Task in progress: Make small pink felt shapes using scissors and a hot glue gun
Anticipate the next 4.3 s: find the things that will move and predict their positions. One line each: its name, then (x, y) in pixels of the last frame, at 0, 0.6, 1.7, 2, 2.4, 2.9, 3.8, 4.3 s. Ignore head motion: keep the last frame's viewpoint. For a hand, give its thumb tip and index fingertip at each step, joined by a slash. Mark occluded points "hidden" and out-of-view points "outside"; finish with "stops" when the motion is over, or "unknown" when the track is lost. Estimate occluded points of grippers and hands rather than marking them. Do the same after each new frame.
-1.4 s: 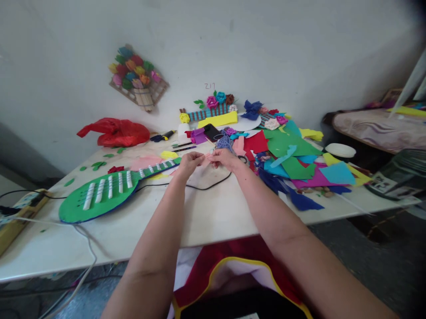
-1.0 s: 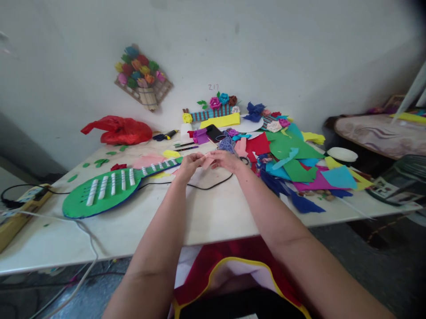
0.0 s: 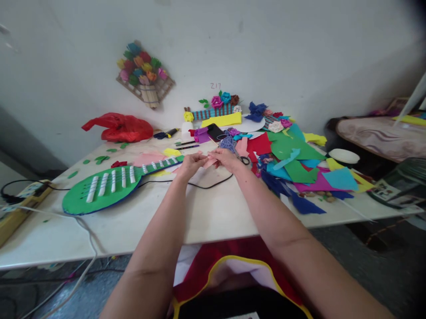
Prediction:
small pink felt piece: (210, 162) (208, 162) (208, 163) (206, 161) (201, 155) (200, 154) (200, 156) (196, 157)
left hand: (210, 159)/(208, 161) (209, 159)/(208, 160) (211, 163)/(207, 166) (210, 161)/(205, 166) (203, 154)/(202, 159) (203, 153)/(201, 158) (198, 151)/(197, 155) (194, 151)/(192, 155)
right hand: (207, 153)/(211, 157) (207, 160)/(207, 155) (206, 157)/(211, 161) (206, 153)/(210, 159) (202, 159)/(202, 163) (200, 159)/(200, 162) (205, 157)/(207, 162) (219, 163)/(220, 155)

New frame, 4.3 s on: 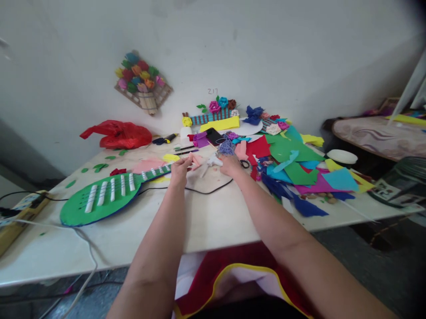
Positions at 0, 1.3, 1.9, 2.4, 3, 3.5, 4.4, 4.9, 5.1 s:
white hot glue gun: (214, 162) (217, 153) stops

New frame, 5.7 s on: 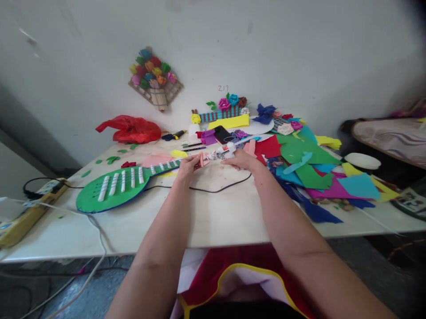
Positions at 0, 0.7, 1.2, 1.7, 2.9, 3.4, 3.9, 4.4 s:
white hot glue gun: (224, 152) (226, 150) (220, 158) (219, 162) (215, 168) stops
left hand: (202, 155)/(203, 157) (197, 152)/(197, 154) (198, 151)/(197, 153) (205, 153)/(206, 154) (210, 152)/(209, 156) stops
right hand: (221, 164)/(229, 164) (223, 161)/(229, 162) (225, 163)/(223, 156) (224, 164)/(224, 158) (212, 156)/(212, 162) (216, 151)/(214, 154) (211, 151)/(209, 153) (211, 149)/(211, 158)

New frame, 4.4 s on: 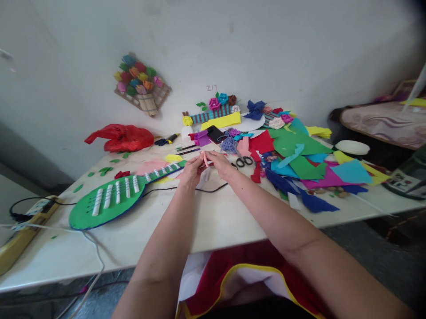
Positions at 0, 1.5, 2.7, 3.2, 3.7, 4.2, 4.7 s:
right hand: (204, 151)/(206, 160) (202, 153)/(202, 162) (200, 159)/(200, 165) (204, 151)/(201, 162) (202, 161)/(201, 157) stops

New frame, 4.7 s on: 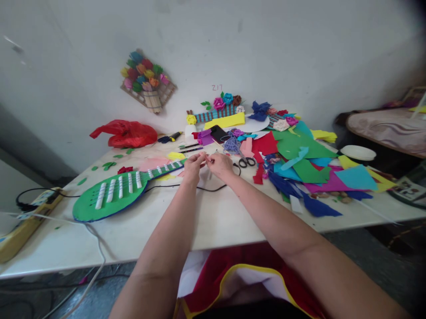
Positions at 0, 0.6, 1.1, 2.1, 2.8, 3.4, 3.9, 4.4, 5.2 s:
black-handled scissors: (246, 162) (246, 162) (246, 162) (246, 162) (246, 162) (245, 161) (244, 159) (236, 159) (220, 160)
left hand: (206, 152)/(206, 156) (207, 153)/(207, 155) (208, 152)/(208, 157) (206, 154)/(206, 157) (208, 156)/(205, 159) (207, 157)/(204, 158) (205, 156)/(203, 159) (203, 156)/(202, 158) (196, 158)/(195, 157)
right hand: (205, 158)/(208, 164) (205, 157)/(208, 163) (206, 158)/(207, 163) (205, 155)/(206, 162) (206, 160)/(208, 165) (247, 149)/(251, 148) (244, 159)/(248, 154) unknown

